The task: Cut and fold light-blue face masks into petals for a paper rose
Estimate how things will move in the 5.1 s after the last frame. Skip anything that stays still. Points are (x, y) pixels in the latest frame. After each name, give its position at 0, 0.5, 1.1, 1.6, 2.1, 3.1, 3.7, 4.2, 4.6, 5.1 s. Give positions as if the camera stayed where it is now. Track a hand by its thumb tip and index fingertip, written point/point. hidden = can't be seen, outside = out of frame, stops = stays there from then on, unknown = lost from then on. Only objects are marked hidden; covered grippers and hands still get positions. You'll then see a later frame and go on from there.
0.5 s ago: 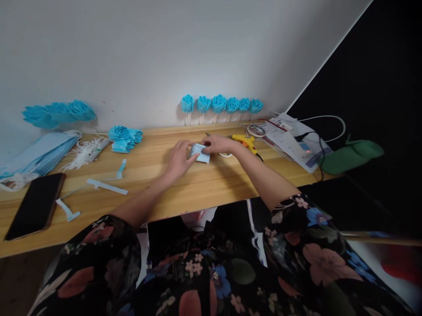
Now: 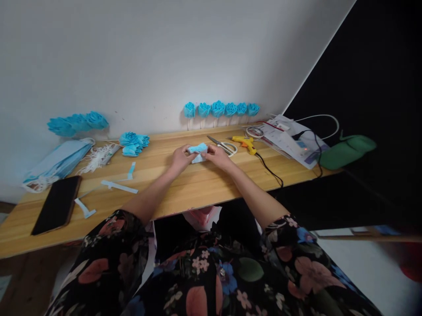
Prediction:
stack of light-blue mask pieces: (198, 153) (199, 154) (198, 152) (197, 147) (187, 150) (226, 137) (226, 137) (227, 136) (225, 140) (224, 141)
left hand: (196, 153)/(195, 152) (197, 157)/(196, 153) (197, 156)/(196, 152) (197, 148)/(194, 149) (186, 149)/(185, 151) (207, 162)/(206, 164) (196, 159)/(196, 163) (207, 160)/(207, 163) (151, 156)/(150, 159) unknown
right hand: (201, 154)/(202, 152) (203, 158)/(201, 152) (200, 158)/(201, 143) (200, 148)/(198, 148) (203, 155)/(195, 151) (229, 134)/(228, 138) (228, 134)/(228, 138) (230, 134)/(230, 138) (227, 136)/(227, 139) (225, 138)/(226, 140)

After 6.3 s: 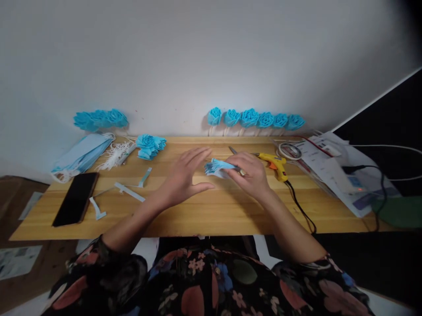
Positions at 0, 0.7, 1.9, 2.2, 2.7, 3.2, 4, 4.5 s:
stack of light-blue mask pieces: (219, 168) (213, 164) (209, 164) (212, 167) (213, 171) (212, 170) (215, 169) (212, 167)
left hand: (213, 184)/(214, 151) (209, 166)/(210, 154) (210, 164)/(208, 163) (212, 168)/(209, 167) (201, 154)/(214, 162) (207, 161)/(209, 163) (204, 159)/(214, 165) (209, 163)/(210, 162)
right hand: (224, 168)/(220, 166) (220, 167)/(212, 164) (224, 155)/(216, 160) (217, 164)/(214, 159) (219, 166)/(215, 164) (218, 169)/(214, 168) (219, 164)/(216, 163) (215, 168)/(218, 146)

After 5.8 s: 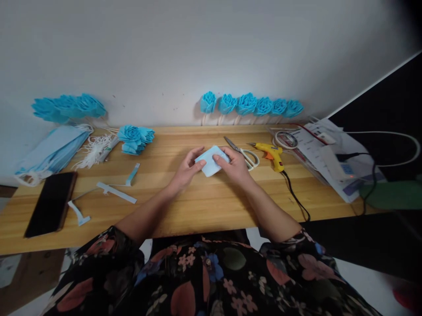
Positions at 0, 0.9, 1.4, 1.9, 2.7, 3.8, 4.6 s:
stack of light-blue mask pieces: (212, 161) (201, 159) (206, 164) (207, 161) (204, 159) (214, 174) (211, 168)
left hand: (205, 160)/(204, 149) (198, 153)/(197, 156) (205, 159)/(200, 161) (208, 163)/(203, 164) (203, 160)/(197, 163) (212, 177)/(212, 174) (210, 171)/(209, 169)
right hand: (213, 156)/(212, 154) (202, 167)/(202, 158) (209, 158)/(209, 157) (212, 156)/(212, 152) (228, 141)/(226, 148) (215, 157)/(216, 157) (204, 153)/(207, 153)

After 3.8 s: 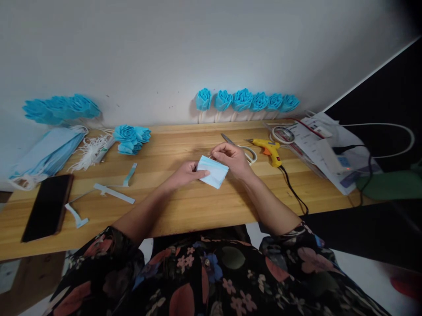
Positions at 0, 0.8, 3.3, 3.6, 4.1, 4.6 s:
stack of light-blue mask pieces: (212, 171) (209, 166) (197, 153) (199, 152) (203, 151) (203, 156)
left hand: (210, 174)/(210, 171) (208, 168)/(207, 167) (204, 156)/(204, 159) (201, 154)/(198, 154) (196, 152)/(193, 146) (197, 155)/(195, 153)
right hand: (212, 154)/(213, 154) (201, 150)/(204, 150) (173, 158)/(171, 130) (199, 152)/(204, 136) (204, 147)/(208, 151) (202, 157)/(203, 137)

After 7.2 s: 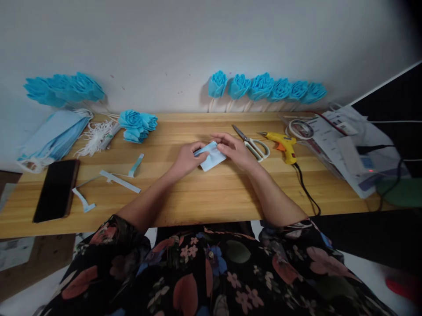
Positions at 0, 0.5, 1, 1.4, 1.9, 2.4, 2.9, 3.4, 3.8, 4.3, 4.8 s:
stack of light-blue mask pieces: (210, 155) (211, 148) (214, 145) (212, 147) (207, 150) (212, 150) (213, 151) (227, 146) (232, 143) (232, 143) (218, 149)
left hand: (207, 153)/(207, 153) (212, 151)/(209, 146) (214, 155)/(210, 156) (209, 145)/(209, 142) (207, 146)/(202, 149) (211, 154)/(207, 157) (216, 160)/(205, 163) (221, 165)/(216, 171) (221, 164)/(214, 171) (218, 157)/(213, 167) (200, 139)/(209, 156)
right hand: (215, 146)/(209, 137) (216, 141)/(217, 144) (220, 137)/(222, 142) (218, 140)/(218, 144) (209, 147)/(211, 142) (216, 141)/(216, 144) (218, 141)/(217, 144) (218, 136)/(222, 144) (218, 138)/(222, 140) (218, 137)/(223, 142) (221, 136)/(220, 143)

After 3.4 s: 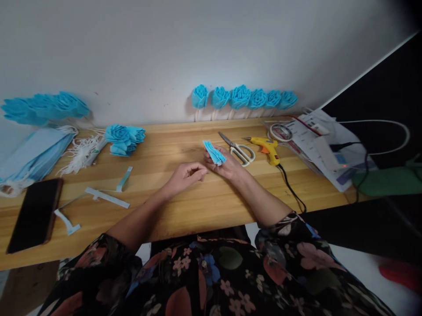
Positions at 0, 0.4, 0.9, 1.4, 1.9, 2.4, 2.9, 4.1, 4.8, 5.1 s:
stack of light-blue mask pieces: (214, 153) (218, 150) (218, 150) (205, 156) (203, 158) (203, 160) (204, 159) (208, 158) (206, 156) (207, 155)
left hand: (208, 172)/(205, 178) (208, 171)/(203, 178) (205, 165)/(202, 174) (187, 149)/(197, 164) (197, 156)/(195, 164) (198, 157)/(197, 165) (193, 153)/(198, 165) (184, 145)/(190, 138) (189, 153)/(197, 138) (200, 159)/(193, 137)
right hand: (204, 144)/(209, 151) (205, 146)/(209, 148) (205, 145)/(210, 150) (206, 144)/(207, 151) (204, 146)/(206, 152) (202, 149)/(204, 157) (203, 147)/(205, 155) (205, 156)/(203, 154) (204, 159)/(200, 147) (204, 157)/(200, 144)

